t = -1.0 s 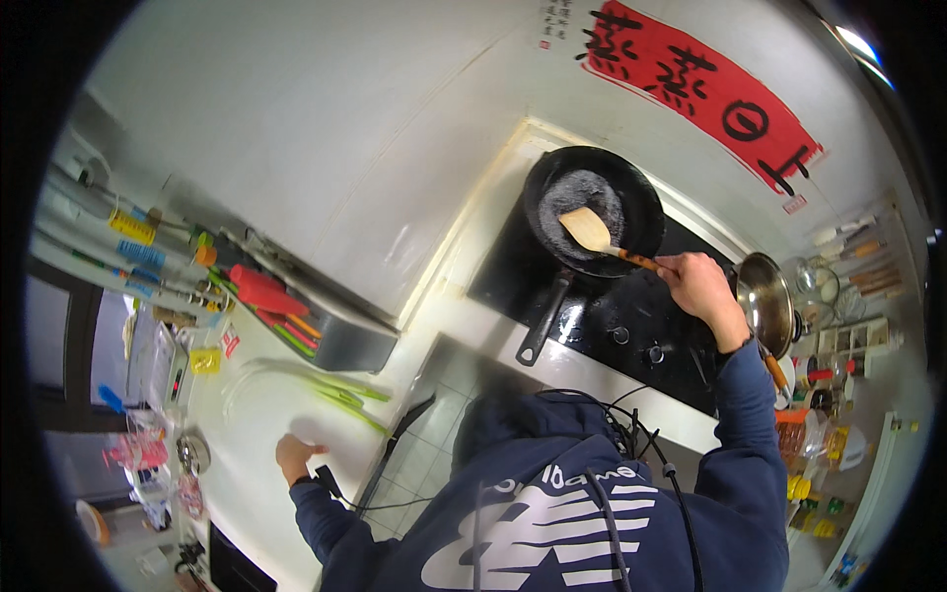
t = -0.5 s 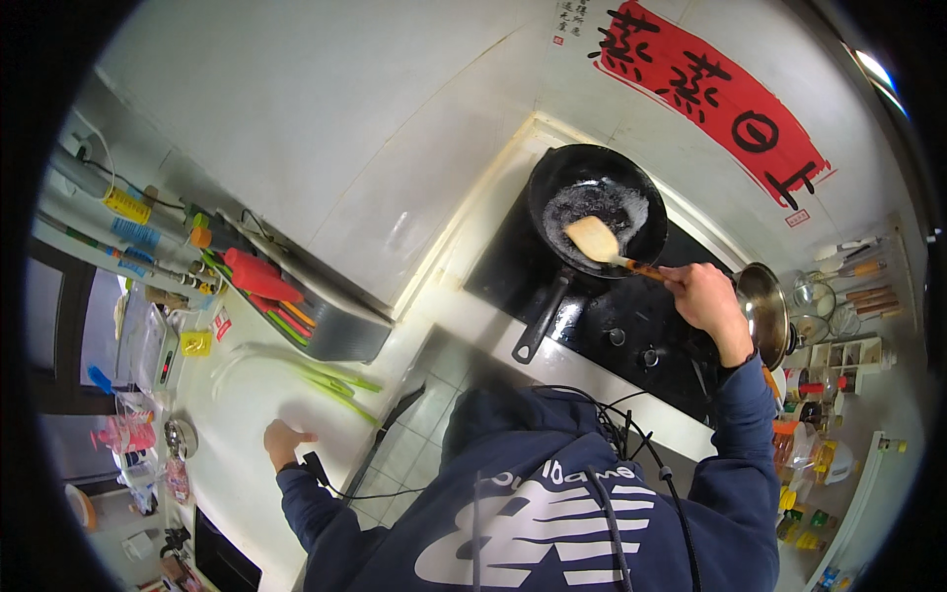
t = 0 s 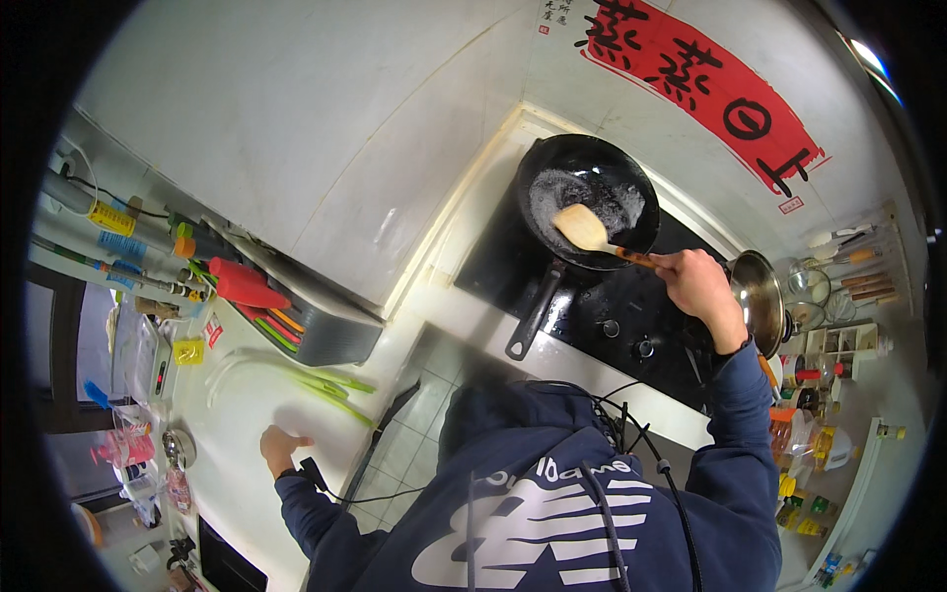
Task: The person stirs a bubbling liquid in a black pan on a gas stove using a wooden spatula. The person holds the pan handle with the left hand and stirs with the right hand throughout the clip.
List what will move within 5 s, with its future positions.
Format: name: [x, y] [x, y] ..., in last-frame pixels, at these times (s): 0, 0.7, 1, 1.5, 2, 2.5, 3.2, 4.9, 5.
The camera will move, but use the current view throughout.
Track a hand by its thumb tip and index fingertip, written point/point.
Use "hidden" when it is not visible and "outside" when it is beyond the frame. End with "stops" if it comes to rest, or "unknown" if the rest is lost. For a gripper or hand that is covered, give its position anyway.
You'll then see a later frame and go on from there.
wooden spatula: [596, 240] [597, 210] [587, 243] [608, 217] [584, 224] [584, 215] [605, 244] [614, 236] [617, 239]
right hand: [663, 272]/[653, 259] [652, 253]/[644, 240] [655, 270]/[646, 258] [678, 269]/[672, 248] [644, 263]/[634, 248] [644, 257]/[633, 244] [663, 275]/[652, 264] [668, 266]/[659, 254] [674, 268]/[665, 256]

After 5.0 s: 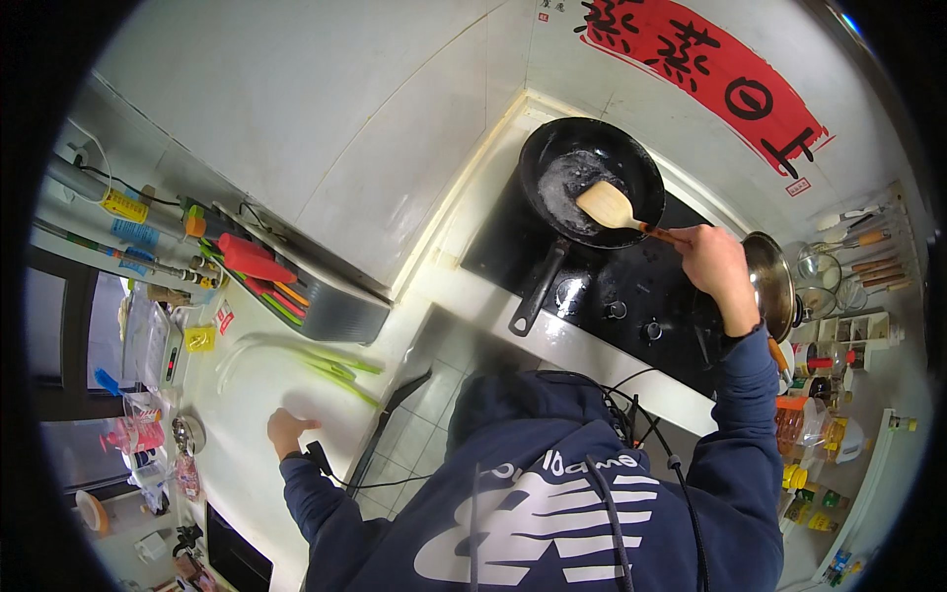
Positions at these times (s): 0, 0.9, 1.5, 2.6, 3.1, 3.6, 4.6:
wooden spatula: [621, 218] [622, 198] [601, 204] [594, 182] [636, 216] [600, 170] [594, 179]
right hand: [679, 246]/[670, 235] [681, 226]/[674, 216] [653, 225]/[649, 217] [651, 208]/[648, 201] [697, 231]/[693, 222] [658, 204]/[654, 196] [662, 196]/[655, 187]

